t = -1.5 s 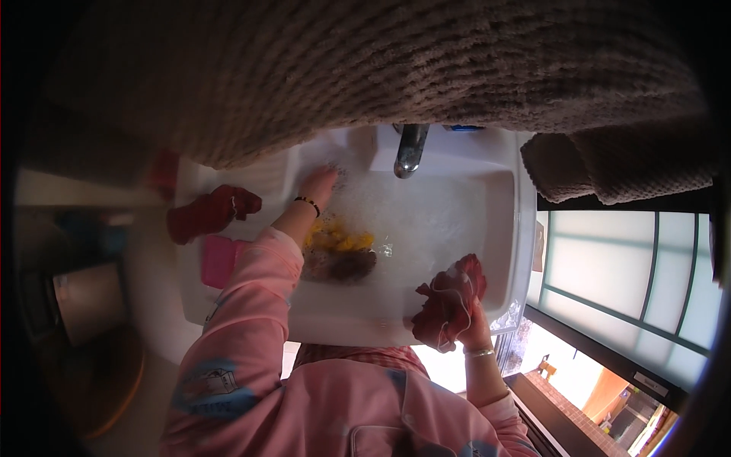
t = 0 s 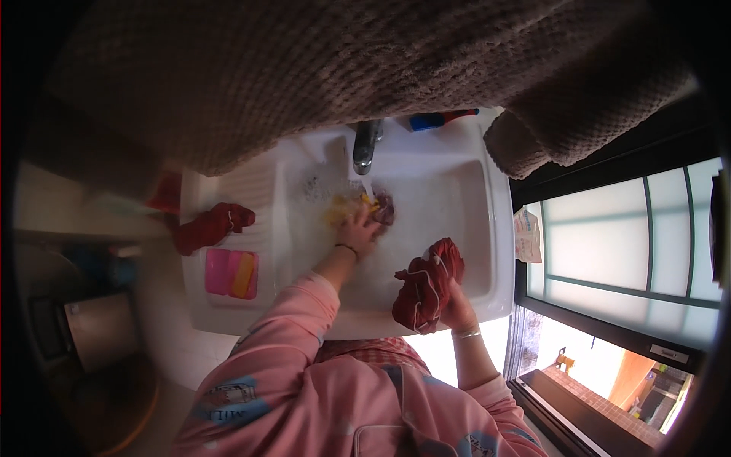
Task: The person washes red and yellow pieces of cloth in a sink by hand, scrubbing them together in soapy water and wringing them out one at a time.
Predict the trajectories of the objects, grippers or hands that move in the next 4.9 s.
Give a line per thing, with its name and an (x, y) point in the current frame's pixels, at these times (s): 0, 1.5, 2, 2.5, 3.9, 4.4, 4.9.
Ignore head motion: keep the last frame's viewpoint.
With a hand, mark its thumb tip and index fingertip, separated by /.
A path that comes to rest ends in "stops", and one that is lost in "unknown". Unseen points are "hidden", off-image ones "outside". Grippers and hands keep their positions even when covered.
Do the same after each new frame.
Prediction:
yellow cloth: (347, 209) (338, 226) (349, 213) (333, 227) (344, 218) (343, 236) (390, 233)
small mauve-brown cloth: (383, 209) hidden hidden hidden (363, 228) stops
left hand: (376, 241)/(379, 221) (321, 218)/(328, 216) (328, 217)/(329, 210) (300, 204)/(307, 207) (327, 228)/(318, 228) (337, 228)/(323, 221) (382, 249)/(380, 233)

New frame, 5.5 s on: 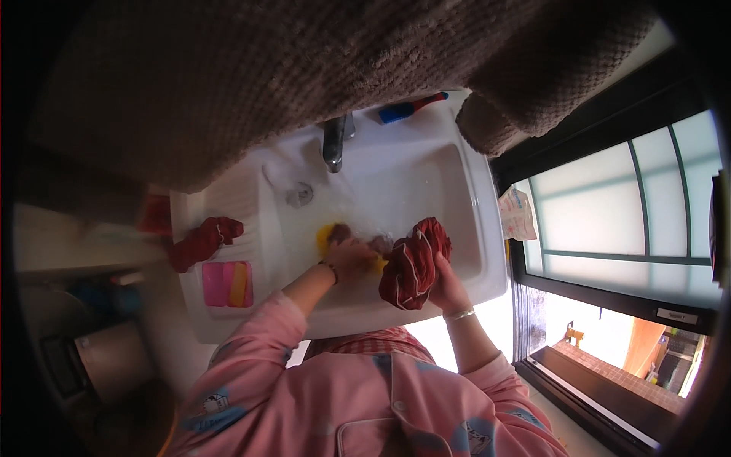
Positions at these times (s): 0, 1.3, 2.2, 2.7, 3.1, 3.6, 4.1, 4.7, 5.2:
red garment with white piping: (413, 265) (381, 213) (384, 202) (374, 220) (370, 212) (353, 219) (363, 193) (379, 210) (359, 228)
yellow cloth: (337, 242) (290, 239) stops
small mauve-brown cloth: (360, 241) (298, 240) (299, 214) stops
left hand: (362, 261)/(366, 252) (344, 245)/(340, 235) (372, 223)/(368, 201) (339, 247)/(341, 225) (367, 239)/(359, 223) (330, 228)/(331, 208) (312, 207)/(311, 198) (368, 227)/(379, 192) (305, 246)/(304, 236)
right hand: (435, 251)/(413, 242) (398, 200)/(398, 198) (378, 224)/(382, 200) (396, 212)/(405, 207) (419, 163)/(413, 167) (393, 212)/(391, 208) (456, 104)/(439, 105) (374, 243)/(374, 224) (401, 244)/(401, 238)

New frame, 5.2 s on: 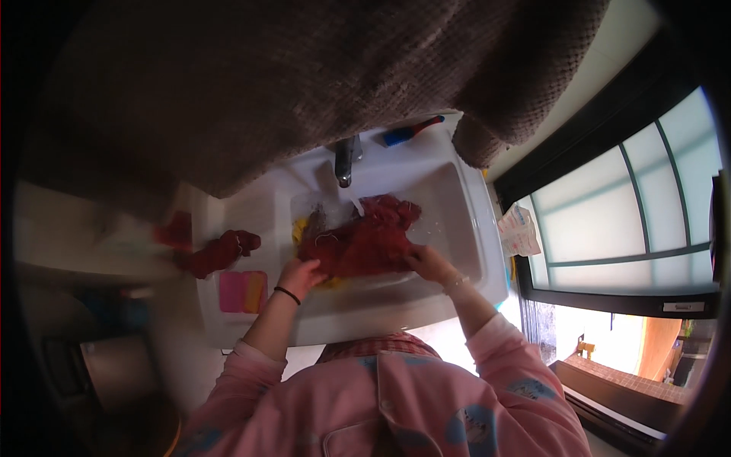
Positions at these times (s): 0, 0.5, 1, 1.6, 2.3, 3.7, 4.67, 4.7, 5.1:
red garment with white piping: (365, 242) (370, 229) (348, 228) (351, 224) (382, 225) (392, 227) (392, 240) (390, 240) (376, 250)
left hand: (317, 258)/(316, 251) (358, 237)/(356, 236) (316, 214)/(320, 215) (275, 221)/(273, 203) (361, 224)/(358, 217) (380, 247)/(369, 215) (390, 255)/(387, 224) (386, 256)/(384, 227) (370, 265)/(363, 256)
right hand: (404, 255)/(404, 250) (359, 257)/(358, 228) (358, 246)/(367, 226) (444, 186)/(439, 183) (406, 224)/(407, 212) (406, 227)/(406, 203) (403, 214)/(412, 204) (403, 219)/(412, 208) (392, 234)/(402, 219)

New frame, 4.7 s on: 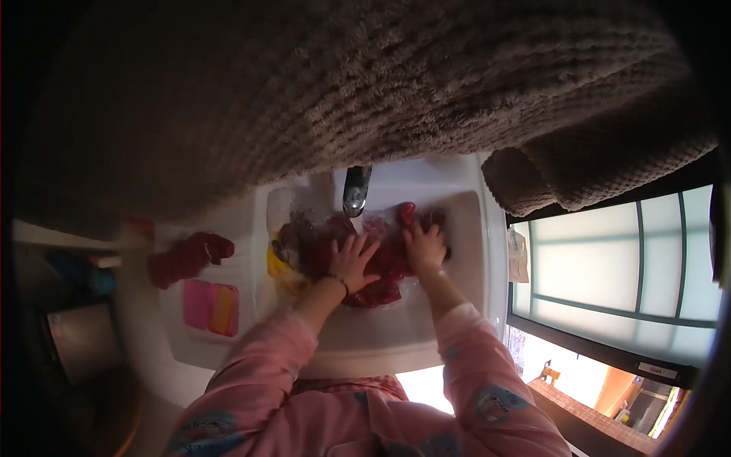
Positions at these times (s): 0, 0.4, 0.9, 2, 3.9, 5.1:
red garment with white piping: (384, 260) (367, 271) (386, 298) (411, 330) (416, 282) (406, 289)
left hand: (378, 279)/(379, 245) (359, 289)/(351, 275) (386, 272)/(395, 236) (335, 285)/(337, 274) (379, 266)/(409, 269) (415, 295)/(422, 289)
right hand: (403, 239)/(414, 227) (387, 254)/(400, 238) (440, 291)/(436, 270) (472, 306)/(473, 275) (449, 257)/(459, 236) (407, 235)/(405, 234)

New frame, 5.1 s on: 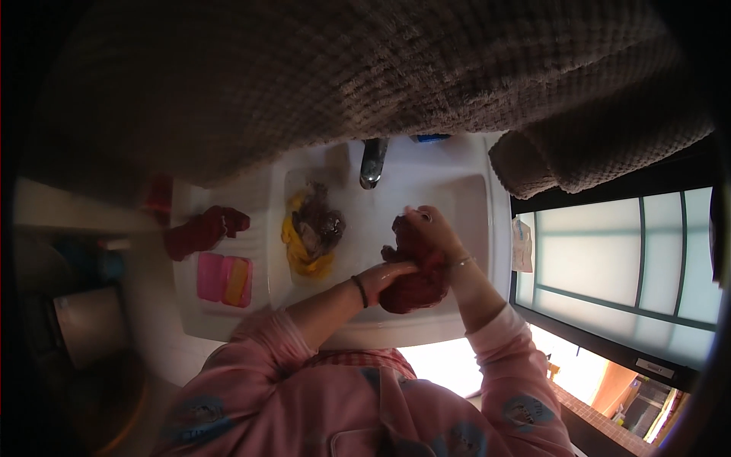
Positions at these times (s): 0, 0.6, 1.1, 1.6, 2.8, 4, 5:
red garment with white piping: (413, 265) (405, 280) (410, 268) (397, 276) (445, 245) (268, 232) (187, 193)
yellow cloth: (302, 244) (302, 244) (302, 244) (302, 244) (302, 244) (302, 244) (333, 243)
small mauve-brown cloth: (320, 222) (320, 222) (320, 222) (320, 222) (320, 222) hidden (345, 227)
left hand: (422, 268)/(429, 265) (425, 308)/(429, 284) (429, 280)/(427, 268) (370, 271)/(409, 271) (443, 289)/(448, 280) (252, 213)/(257, 207) (302, 229)/(301, 219)
right hand: (416, 214)/(413, 213) (418, 262)/(407, 235) (416, 241)/(426, 223) (465, 243)/(420, 222) (472, 251)/(450, 246) (297, 196)/(282, 196) (377, 239)/(382, 229)

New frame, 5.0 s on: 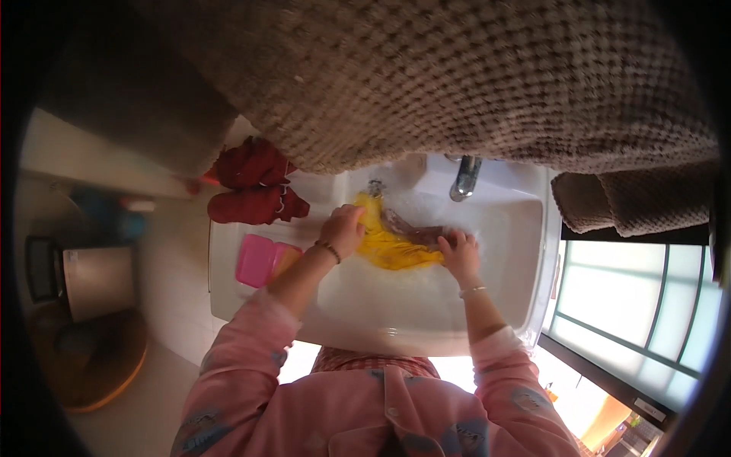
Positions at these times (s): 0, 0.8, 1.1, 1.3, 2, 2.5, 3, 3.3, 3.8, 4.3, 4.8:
yellow cloth: (388, 243) (408, 252) (434, 257) (434, 246) (421, 239) (406, 250) (427, 235) (454, 250) (411, 239) (406, 244) (413, 248)
small mauve-brown cloth: (416, 232) (468, 273) (481, 292) (482, 282) (474, 285) (537, 295) (537, 295) (537, 295) (537, 295) (491, 272) (514, 276)
left hand: (362, 225)/(364, 214) (400, 239)/(408, 237) (417, 231)/(432, 230) (378, 223)/(385, 215) (386, 248)/(383, 249) (358, 238)/(364, 228) (360, 235)/(363, 227) (352, 204)/(357, 189) (368, 262)/(369, 250) (395, 236)/(396, 243) (412, 234)/(424, 239)
right hand: (432, 247)/(438, 238) (452, 276)/(460, 246) (456, 259)/(452, 255) (498, 253)/(495, 247) (455, 275)/(460, 257) (465, 249)/(466, 242) (477, 263)/(479, 260) (539, 235)/(534, 230) (446, 268)/(445, 263) (428, 255)/(436, 250) (416, 235)/(426, 238)

